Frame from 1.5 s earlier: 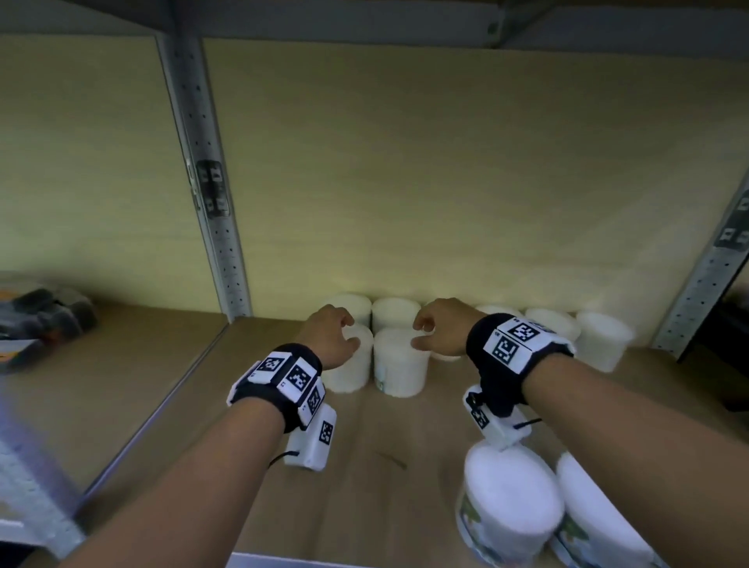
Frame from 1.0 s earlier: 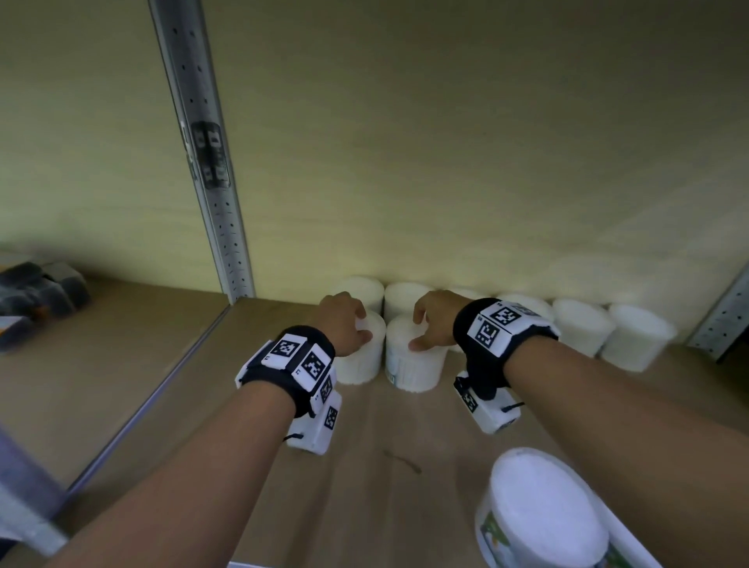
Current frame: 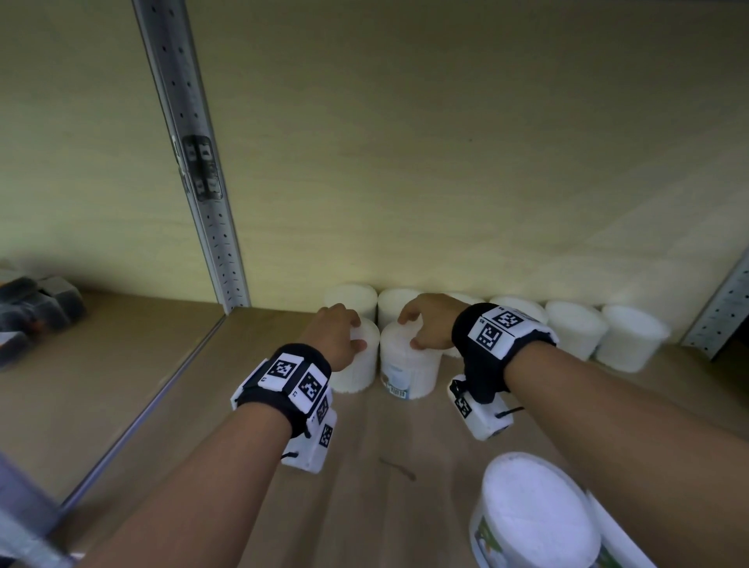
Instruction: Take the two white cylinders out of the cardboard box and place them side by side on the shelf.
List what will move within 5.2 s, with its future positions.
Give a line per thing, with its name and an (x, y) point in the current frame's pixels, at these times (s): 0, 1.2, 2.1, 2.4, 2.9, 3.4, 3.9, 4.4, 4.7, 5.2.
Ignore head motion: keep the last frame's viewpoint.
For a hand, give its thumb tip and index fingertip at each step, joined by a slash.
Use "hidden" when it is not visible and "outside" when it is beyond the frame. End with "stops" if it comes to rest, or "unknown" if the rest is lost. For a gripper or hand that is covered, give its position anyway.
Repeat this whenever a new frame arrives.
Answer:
left hand: (365, 337)/(357, 317) (364, 338)/(356, 319) (363, 339)/(356, 321) (363, 338)/(356, 319) (356, 342)/(363, 321) (367, 338)/(348, 313) (350, 342)/(364, 313) (367, 338)/(354, 318) (351, 339)/(364, 317) (362, 337)/(347, 319)
right hand: (414, 341)/(401, 320) (392, 348)/(415, 329) (394, 351)/(411, 324) (400, 354)/(405, 318) (398, 352)/(407, 318) (396, 350)/(410, 321) (403, 353)/(405, 320) (394, 342)/(406, 314) (402, 343)/(408, 316) (404, 341)/(412, 313)

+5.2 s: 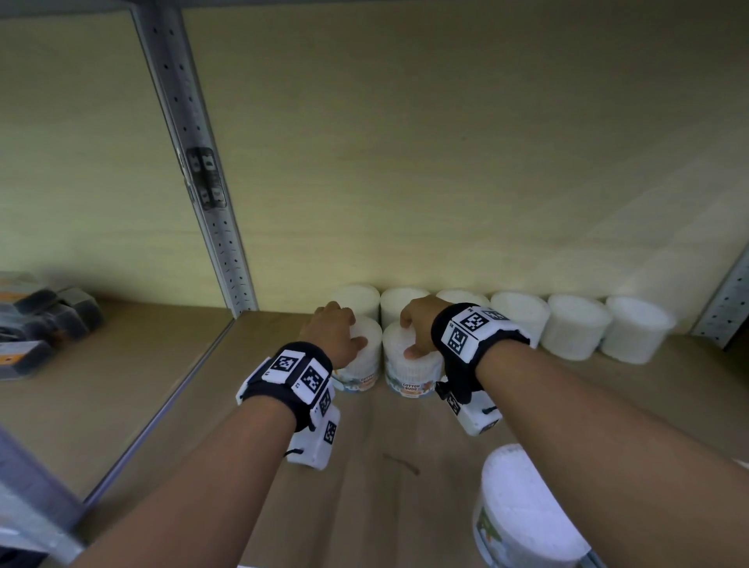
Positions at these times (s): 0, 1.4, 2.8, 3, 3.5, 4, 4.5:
white cylindrical tub: (358, 358) (352, 367) (337, 524) (338, 523) (437, 519) hidden hidden
white cylindrical tub: (412, 361) (408, 373) outside outside (597, 554) (597, 554) hidden
left hand: (364, 336)/(350, 319) (359, 348)/(363, 323) (350, 494)/(363, 447) (350, 494)/(363, 446) (440, 398)/(444, 363) (614, 312)/(603, 294) (599, 307)/(582, 290)
right hand: (406, 339)/(414, 312) (393, 361)/(401, 322) (427, 533)/(411, 455) (429, 529)/(408, 451) (525, 430)/(509, 380) outside (657, 310)/(660, 298)

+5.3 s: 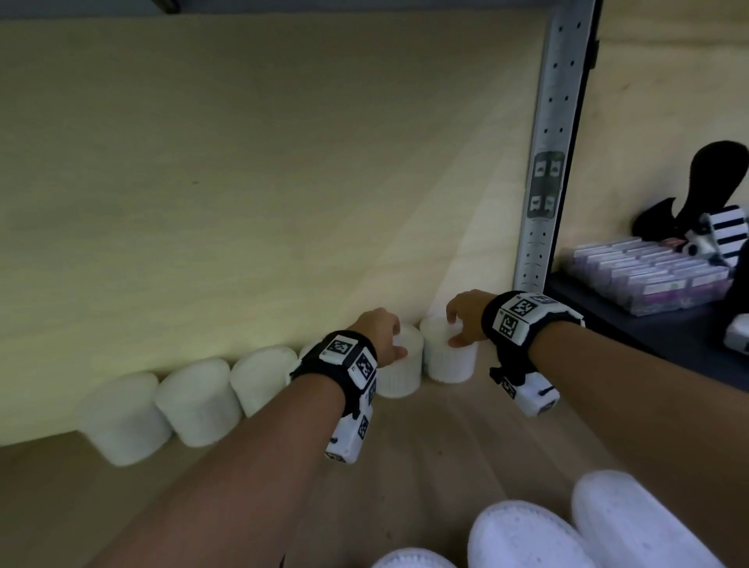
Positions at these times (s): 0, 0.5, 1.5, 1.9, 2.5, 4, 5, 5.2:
right hand: (444, 337)/(452, 314) (468, 338)/(442, 322) (437, 328)/(446, 309) (444, 342)/(444, 316) (434, 336)/(447, 313) (442, 345)/(442, 316) stops

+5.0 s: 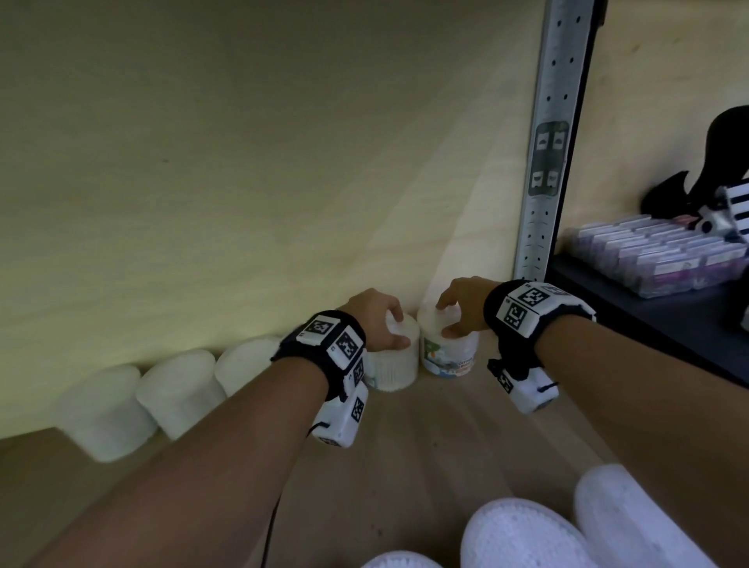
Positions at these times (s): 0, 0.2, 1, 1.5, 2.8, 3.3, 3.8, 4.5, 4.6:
white cylindrical tub: (392, 356) (393, 358) (393, 359) (393, 360) (398, 356) (403, 371) (442, 440) (471, 459) (465, 461)
white cylindrical tub: (448, 344) (448, 345) (448, 345) (448, 344) (449, 344) (458, 359) (518, 423) (552, 447) (554, 448)
left hand: (409, 342)/(399, 320) (411, 335)/(395, 316) (411, 338)/(393, 321) (408, 342)/(400, 321) (409, 334)/(386, 312) (418, 345)/(393, 327) (470, 416)/(436, 395) (500, 458)/(460, 427) (484, 443)/(448, 423)
right hand: (438, 331)/(439, 301) (439, 331)/(439, 302) (439, 331)/(440, 301) (439, 331)/(439, 301) (439, 332)/(441, 303) (446, 342)/(451, 317) (495, 417)/(501, 361) (533, 452)/(526, 391) (517, 437)/(515, 386)

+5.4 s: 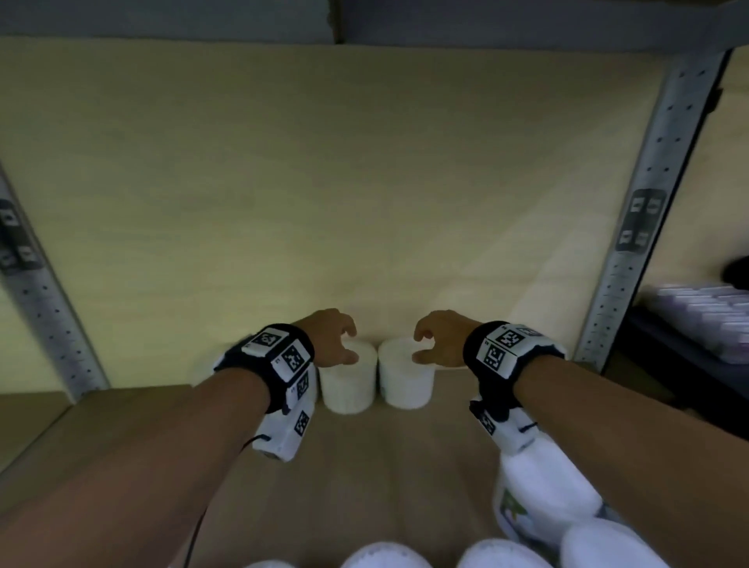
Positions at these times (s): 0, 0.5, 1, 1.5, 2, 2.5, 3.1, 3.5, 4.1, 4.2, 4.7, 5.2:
left hand: (362, 353)/(355, 329) (359, 365)/(351, 343) (359, 366)/(350, 344) (358, 366)/(351, 344) (359, 366)/(352, 343) (359, 366)/(352, 343) (360, 365)/(350, 344) (370, 352)/(354, 342) (366, 363)/(359, 340) (369, 361)/(354, 341) (355, 371)/(369, 349) (371, 359)/(355, 343)
right hand: (410, 354)/(418, 337) (400, 358)/(409, 335) (411, 351)/(393, 333) (401, 362)/(398, 337) (393, 357)/(413, 342) (415, 359)/(395, 340) stops

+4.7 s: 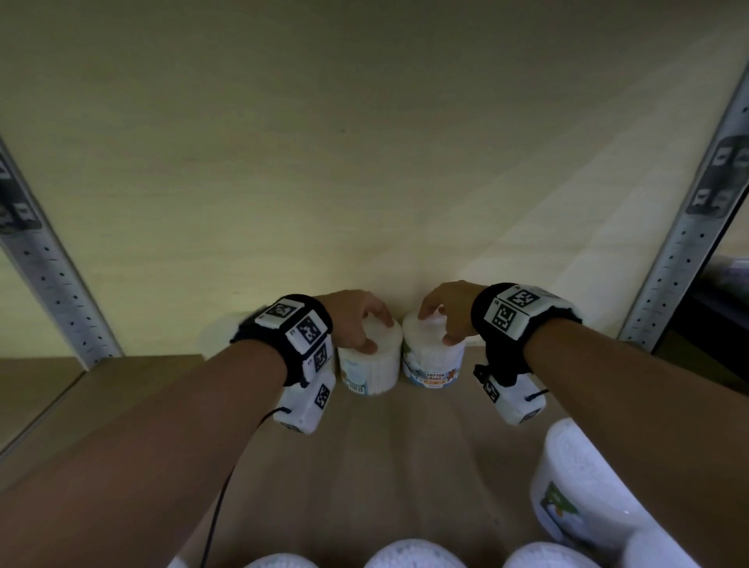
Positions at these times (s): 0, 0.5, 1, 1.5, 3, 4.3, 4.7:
white cylindrical tub: (370, 360) (372, 358) (369, 359) (372, 359) (394, 487) (391, 495) (391, 495)
white cylindrical tub: (432, 353) (432, 352) (431, 351) (431, 351) (484, 474) (507, 494) (507, 494)
white cylindrical tub: (221, 336) (221, 336) (221, 336) (221, 336) (221, 336) (221, 336) (233, 363)
left hand: (377, 346)/(391, 323) (394, 334)/(376, 316) (375, 344)/(387, 321) (392, 336)/(371, 317) (413, 479)/(399, 426) (248, 369)/(249, 333) (244, 342)/(242, 316)
right hand: (443, 338)/(421, 314) (443, 336)/(421, 314) (442, 335)/(421, 312) (442, 336)/(420, 313) (505, 474)/(474, 423) (332, 354)/(336, 334) (281, 345)/(302, 324)

